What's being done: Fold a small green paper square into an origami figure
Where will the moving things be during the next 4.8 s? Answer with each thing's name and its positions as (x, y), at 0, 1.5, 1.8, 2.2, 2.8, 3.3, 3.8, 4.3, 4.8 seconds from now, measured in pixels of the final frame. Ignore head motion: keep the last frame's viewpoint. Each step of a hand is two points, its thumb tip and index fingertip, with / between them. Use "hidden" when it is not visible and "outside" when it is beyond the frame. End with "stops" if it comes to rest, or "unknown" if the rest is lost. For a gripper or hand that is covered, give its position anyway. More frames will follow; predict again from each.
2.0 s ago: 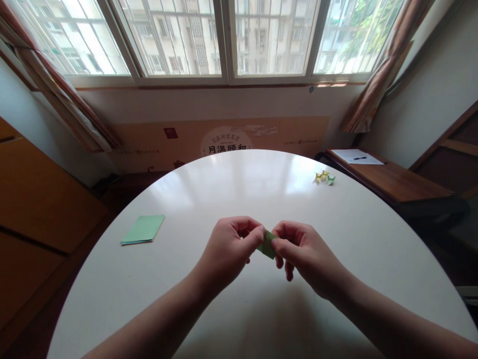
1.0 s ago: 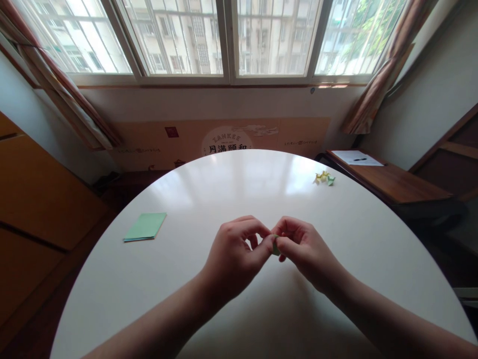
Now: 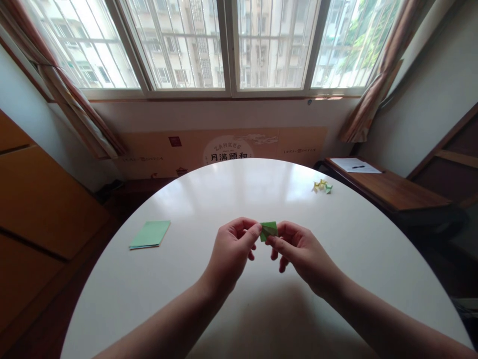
small folded green origami paper: (268, 231) (270, 243) (273, 247) (276, 243) (273, 244) (273, 239) (273, 244) stops
left hand: (263, 226)/(262, 233) (269, 237)/(270, 234) (272, 239)/(278, 242) (272, 238)/(281, 242) (271, 240)/(280, 241) (269, 232)/(271, 239) (268, 238)/(271, 244) stops
right hand: (266, 238)/(266, 241) (267, 239)/(267, 251) (271, 236)/(269, 248) (275, 236)/(269, 240) (274, 232)/(267, 242) (278, 232)/(272, 242) (275, 235)/(271, 244) stops

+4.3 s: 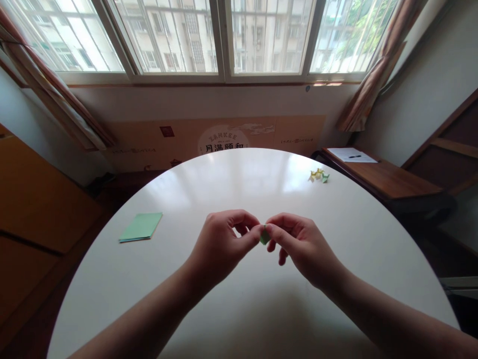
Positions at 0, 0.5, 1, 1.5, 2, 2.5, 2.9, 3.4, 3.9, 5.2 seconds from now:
left hand: (262, 228)/(262, 235) (262, 225)/(263, 232) (261, 231)/(262, 239) (262, 236)/(264, 244) (258, 231)/(263, 238) (250, 233)/(252, 240) (255, 239)/(256, 245) (254, 235)/(257, 243) (255, 235)/(257, 242) (251, 239)/(253, 245)
right hand: (264, 227)/(262, 235) (266, 227)/(262, 233) (265, 229)/(260, 234) (266, 234)/(268, 239) (265, 230)/(265, 237) (261, 233)/(259, 237) (271, 237)/(272, 242) (267, 235)/(263, 240) (265, 235)/(272, 242) (272, 239)/(276, 244)

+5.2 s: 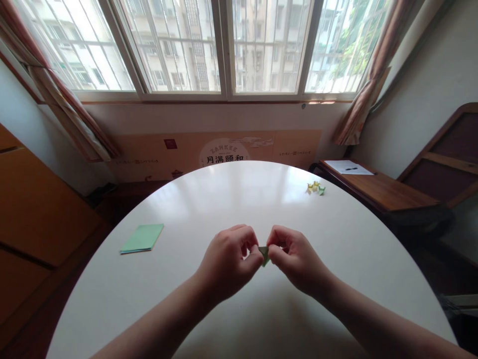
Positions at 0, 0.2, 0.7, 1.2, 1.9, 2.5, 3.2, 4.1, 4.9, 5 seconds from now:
small folded green origami paper: (264, 254) (263, 254) (264, 254) (265, 256) (263, 239) (262, 239) (259, 238) (254, 243) (250, 245) (250, 245)
left hand: (251, 251)/(253, 257) (254, 251)/(256, 257) (256, 251)/(258, 259) (255, 250)/(259, 257) (259, 234)/(260, 244) (257, 235)/(260, 236) (258, 235)/(250, 235) (250, 241)/(252, 246) (250, 247)/(260, 245) (249, 249)/(261, 244)
right hand: (270, 251)/(274, 257) (269, 253)/(273, 258) (267, 252)/(272, 258) (271, 251)/(275, 259) (261, 243)/(261, 249) (261, 238)/(259, 248) (258, 240)/(258, 249) (253, 241)/(252, 253) stops

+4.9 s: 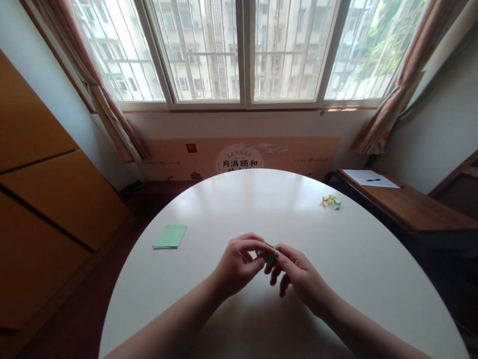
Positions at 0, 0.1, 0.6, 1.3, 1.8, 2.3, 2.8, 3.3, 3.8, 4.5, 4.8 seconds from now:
left hand: (267, 257)/(276, 256) (266, 258)/(277, 255) (269, 261)/(275, 254) (269, 259)/(273, 252) (268, 262)/(276, 252) (270, 262)/(276, 249) (270, 264)/(276, 246) (270, 263)/(278, 247) (269, 262)/(279, 247) (266, 257)/(275, 247) (267, 256)/(272, 251)
right hand: (272, 250)/(266, 263) (272, 251)/(267, 264) (269, 255)/(265, 265) (270, 256)/(265, 267) (274, 253)/(268, 262) (274, 258)/(277, 248) (274, 255)/(274, 254) stops

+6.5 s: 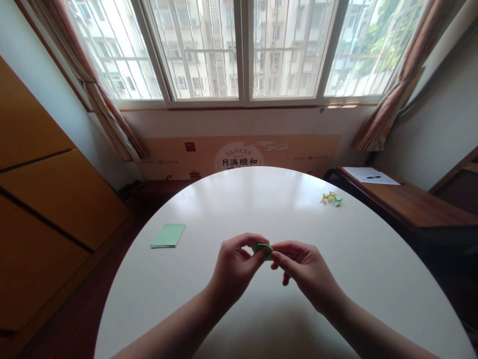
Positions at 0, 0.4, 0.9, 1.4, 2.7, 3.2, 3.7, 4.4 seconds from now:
small folded green origami paper: (264, 250) (265, 251) (267, 254) (269, 251) (269, 248) stops
left hand: (271, 248)/(270, 248) (270, 248)/(272, 246) (264, 238)/(271, 244) (267, 243)/(268, 240) (273, 250)/(262, 251) (272, 249)/(265, 252) (264, 249)/(265, 234) (266, 252)/(270, 255)
right hand: (270, 255)/(265, 253) (270, 253)/(265, 253) (272, 253)/(267, 255) (271, 255)/(267, 253) (272, 258)/(274, 251) (275, 252)/(276, 245) (276, 251)/(275, 244) (277, 250)/(273, 243)

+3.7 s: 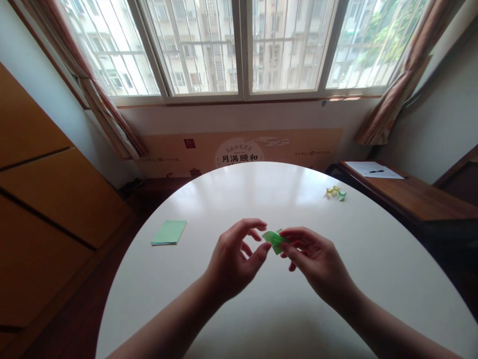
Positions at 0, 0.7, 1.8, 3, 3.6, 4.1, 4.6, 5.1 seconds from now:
left hand: (266, 245)/(268, 228) (269, 248)/(273, 250) (265, 243)/(268, 235) (261, 238)/(266, 230) (273, 241)/(276, 238) (270, 237)/(275, 238) (261, 234)/(263, 235) (270, 238)/(271, 237)

